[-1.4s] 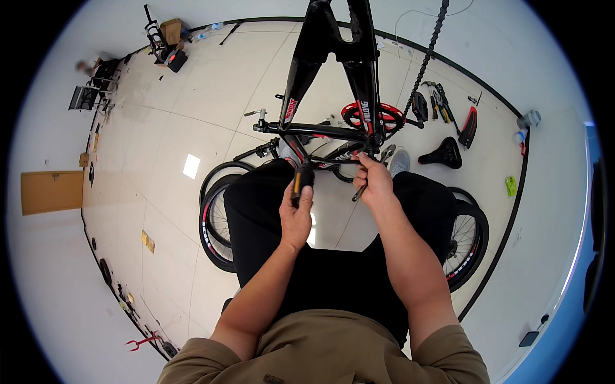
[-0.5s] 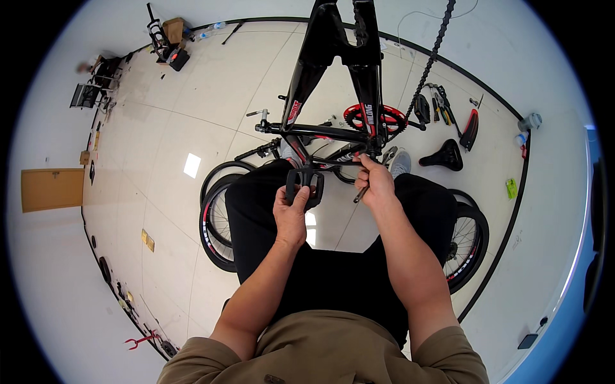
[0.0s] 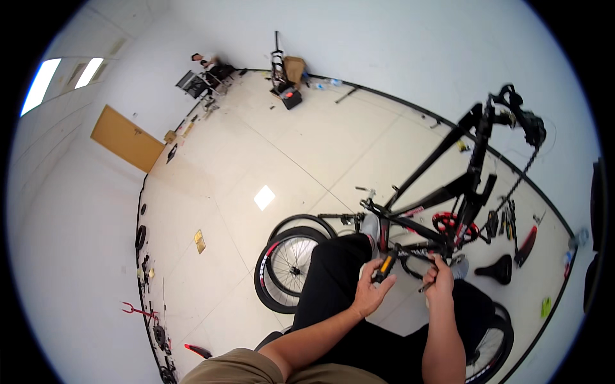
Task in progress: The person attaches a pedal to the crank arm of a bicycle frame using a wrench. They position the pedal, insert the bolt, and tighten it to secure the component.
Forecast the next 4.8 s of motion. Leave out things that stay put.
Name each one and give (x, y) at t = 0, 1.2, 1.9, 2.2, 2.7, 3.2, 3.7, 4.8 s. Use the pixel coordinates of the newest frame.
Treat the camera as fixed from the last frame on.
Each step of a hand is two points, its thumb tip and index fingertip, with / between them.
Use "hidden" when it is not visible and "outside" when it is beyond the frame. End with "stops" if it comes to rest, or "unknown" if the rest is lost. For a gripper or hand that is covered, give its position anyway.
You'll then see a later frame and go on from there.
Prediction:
black and red bicycle frame: (447, 197) (449, 195) (449, 194) (446, 193) (441, 193) (429, 198) stops
left hand: (390, 276)/(381, 260) (390, 270)/(386, 264) (381, 265)/(390, 264) (379, 266)/(392, 273) (391, 277)/(383, 270) (386, 273)/(383, 272) (382, 271)/(380, 269) (388, 281)/(385, 265)

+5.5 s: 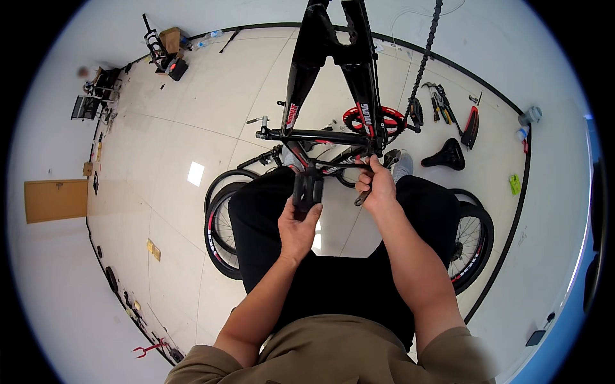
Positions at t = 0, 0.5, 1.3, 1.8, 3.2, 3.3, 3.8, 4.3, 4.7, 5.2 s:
left hand: (317, 206)/(308, 188) (298, 200)/(307, 195) (295, 197)/(313, 198) (313, 203)/(296, 186) (293, 202)/(298, 198) (296, 199)/(314, 202) (314, 208)/(304, 193) (299, 197)/(319, 201) (312, 203)/(307, 194) (305, 200)/(303, 194)

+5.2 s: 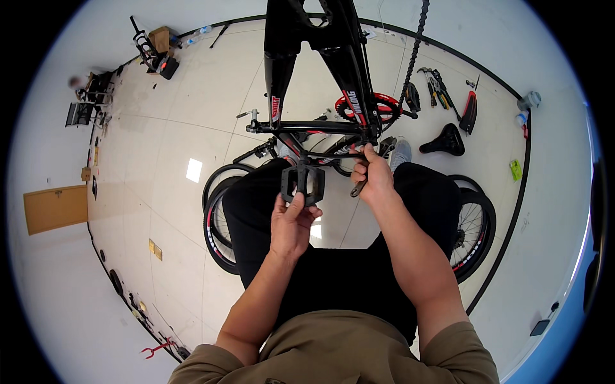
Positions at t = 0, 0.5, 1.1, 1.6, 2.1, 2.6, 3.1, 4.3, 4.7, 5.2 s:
black pedal with orange reflectors: (303, 185) (305, 185) (315, 177) stops
metal wrench: (361, 184) (366, 185) (382, 203) (349, 163) (352, 157) (346, 157) stops
black and red bicycle frame: (318, 92) (331, 93) (351, 68) (349, 72) stops
left hand: (300, 193)/(298, 187) (299, 194)/(301, 186) (316, 189)/(305, 169) (322, 192)/(304, 168) stops
right hand: (369, 143)/(360, 149) (372, 145)/(361, 149) (374, 184)/(370, 193) (357, 172)/(360, 168) (354, 163)/(356, 161) (342, 163)/(352, 162) stops

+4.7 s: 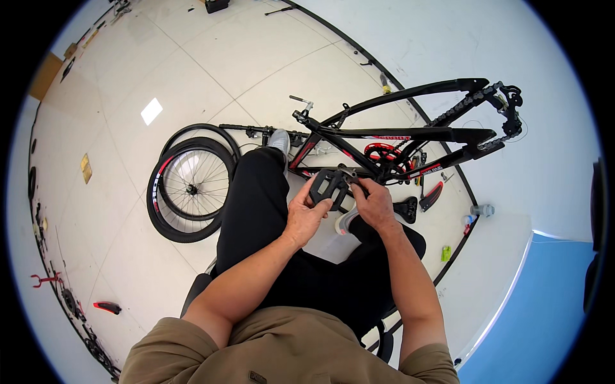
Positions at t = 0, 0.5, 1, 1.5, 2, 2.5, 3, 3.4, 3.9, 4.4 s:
left hand: (331, 201)/(321, 174) (331, 201)/(322, 174) (330, 200)/(323, 176) (327, 198)/(327, 186) (326, 197)/(325, 186) (324, 195)/(322, 182) (322, 197)/(318, 185) (322, 206)/(327, 186) (322, 195)/(330, 200) (322, 203)/(310, 184)
right hand: (354, 185)/(356, 187) (354, 185)/(357, 188) (353, 186)/(357, 185) (357, 186)/(363, 170) (351, 186)/(354, 174) stops

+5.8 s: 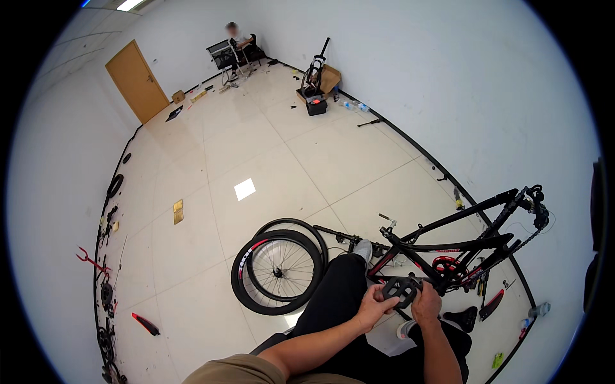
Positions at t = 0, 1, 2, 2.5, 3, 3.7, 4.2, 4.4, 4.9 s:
metal wrench: (419, 285) (420, 284) (419, 285) (417, 284) (418, 288) (431, 295) (432, 297) (432, 299) (425, 298)
black and red bicycle frame: (454, 247) (458, 246) (462, 244) (462, 243) (463, 250) (463, 251) (463, 249) (464, 250) (462, 256)
left hand: (397, 298)/(389, 290) (400, 299)/(393, 290) (394, 294)/(394, 294) (397, 286)/(397, 283) (408, 286)/(410, 279) (415, 290)/(420, 279) (415, 288)/(420, 277) (415, 287)/(421, 277) (411, 290)/(419, 279)
right hand: (416, 290)/(422, 282) (417, 291)/(422, 284) (416, 288)/(421, 283) (414, 290)/(419, 283) (417, 293)/(421, 284) (429, 299)/(430, 291) (430, 299)/(432, 292) (427, 304)/(428, 301) (415, 299)/(414, 295)

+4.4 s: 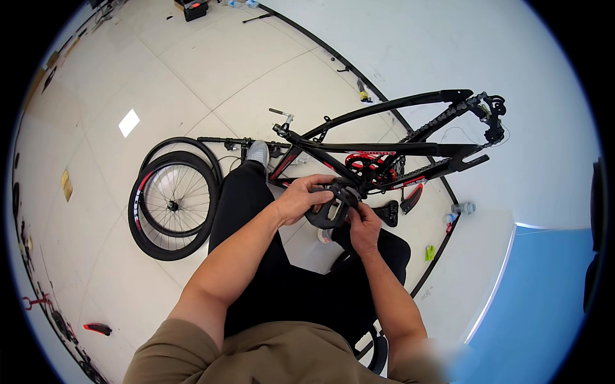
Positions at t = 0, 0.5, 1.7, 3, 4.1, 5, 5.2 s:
black pedal with orange reflectors: (328, 207) (326, 211) (321, 212) (303, 203) (323, 204) stops
metal wrench: (354, 204) (344, 203) (328, 196) (323, 196) (346, 185) (350, 208) (343, 210)
black and red bicycle frame: (386, 148) (383, 154) (353, 145) (348, 139) (387, 148) (393, 146) (392, 146)
left hand: (331, 195)/(336, 181) (327, 200)/(333, 184) (322, 187)/(328, 179) (305, 175)/(305, 171) (333, 202)/(332, 179) stops
right hand: (348, 210)/(348, 206) (332, 206)/(330, 201) (316, 193)/(311, 189) (320, 198)/(318, 195) (358, 199)/(358, 196) (343, 217)/(340, 213) (337, 212)/(334, 206)

